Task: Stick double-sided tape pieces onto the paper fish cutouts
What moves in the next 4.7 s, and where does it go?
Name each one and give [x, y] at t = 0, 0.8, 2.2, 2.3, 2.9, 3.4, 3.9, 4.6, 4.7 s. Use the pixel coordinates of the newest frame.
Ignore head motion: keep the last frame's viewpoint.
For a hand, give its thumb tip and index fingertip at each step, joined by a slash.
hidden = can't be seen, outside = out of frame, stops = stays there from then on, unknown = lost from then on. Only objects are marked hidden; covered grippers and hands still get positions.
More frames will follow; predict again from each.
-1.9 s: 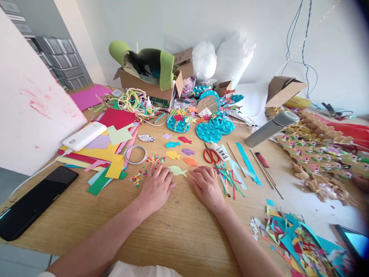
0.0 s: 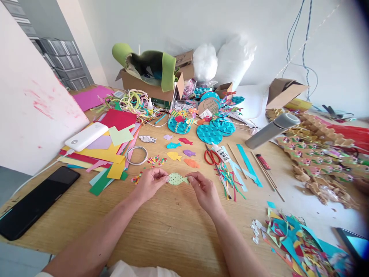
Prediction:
light green paper fish: [176, 179] [171, 173] [176, 180] [176, 179] [177, 169] stops
left hand: [170, 177]/[168, 179] [165, 174]/[167, 175] [169, 176]/[168, 168] [169, 175]/[168, 167] [168, 167]/[171, 162] [165, 168]/[171, 165] [166, 181]/[172, 175] [158, 172]/[165, 164] [156, 172]/[165, 163]
right hand: [189, 177]/[186, 180] [197, 173]/[191, 174] [187, 180]/[187, 185] [186, 179]/[186, 185] [200, 171]/[196, 174] [197, 174]/[193, 176] [188, 178]/[184, 174] [175, 216]/[174, 219] [170, 230]/[170, 231]

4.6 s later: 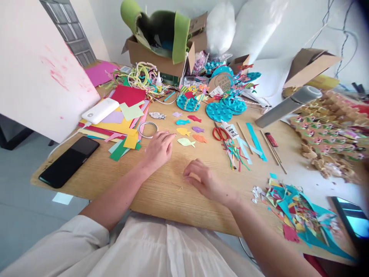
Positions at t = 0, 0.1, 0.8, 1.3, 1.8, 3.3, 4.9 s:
left hand: [170, 142]/[177, 135] [169, 141]/[176, 133] [185, 153]/[183, 153] [173, 140]/[171, 147] [171, 136]/[168, 145] [169, 134]/[171, 140] unknown
right hand: [187, 175]/[186, 178] [182, 186]/[182, 187] [189, 155]/[186, 160] [187, 142]/[186, 143] [175, 138]/[172, 140] [210, 81]/[204, 86] [205, 82]/[211, 79]

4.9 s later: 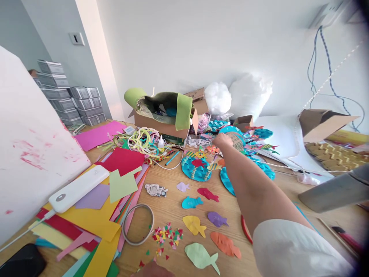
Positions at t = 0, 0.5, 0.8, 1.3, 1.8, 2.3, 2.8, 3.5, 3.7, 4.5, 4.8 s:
clear plastic tray of white paper scraps: [201, 142] [212, 135] [240, 134] outside outside outside outside outside outside outside outside
right hand: [212, 142]/[218, 139] [229, 136]/[231, 135] [265, 134]/[271, 141] outside outside outside outside outside outside outside unknown

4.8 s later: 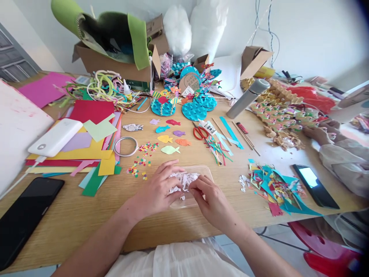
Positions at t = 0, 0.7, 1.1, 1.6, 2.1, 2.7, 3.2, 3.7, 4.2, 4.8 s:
left hand: [184, 194]/[182, 191] [176, 182]/[178, 186] [184, 193]/[184, 191] [176, 182]/[179, 188] [182, 186]/[182, 188] [175, 176]/[174, 183] [180, 184]/[179, 187] [181, 194]/[176, 195] [179, 197]/[180, 198] [180, 196]/[180, 197]

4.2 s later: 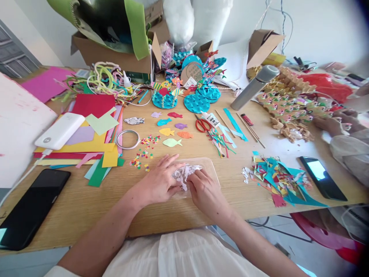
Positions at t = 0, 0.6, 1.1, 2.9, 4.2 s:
clear plastic tray of white paper scraps: [193, 176] [194, 176] [193, 176] [180, 55] [165, 75]
right hand: [190, 180]/[188, 187] [192, 185]/[186, 188] [189, 183]/[188, 189] [186, 60]/[190, 62] [155, 190]/[152, 168]

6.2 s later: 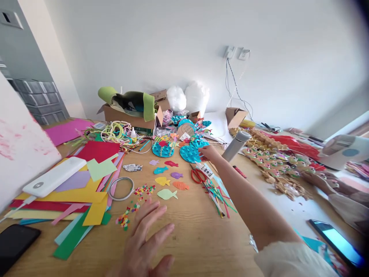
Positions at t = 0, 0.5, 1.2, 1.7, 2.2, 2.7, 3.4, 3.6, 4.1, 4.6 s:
round blue paper wave base: [191, 154] [192, 154] [212, 153] [206, 239] [182, 239] [182, 239] hidden hidden hidden hidden
left hand: [168, 255]/[173, 228] [166, 232]/[172, 226] [162, 232]/[174, 227] [158, 227]/[168, 221] [159, 228]/[165, 220] [135, 218]/[132, 217] [95, 190]/[86, 182] stops
right hand: [195, 149]/[195, 150] [197, 150]/[199, 150] [224, 157]/[229, 164] [229, 238]/[240, 253] unknown

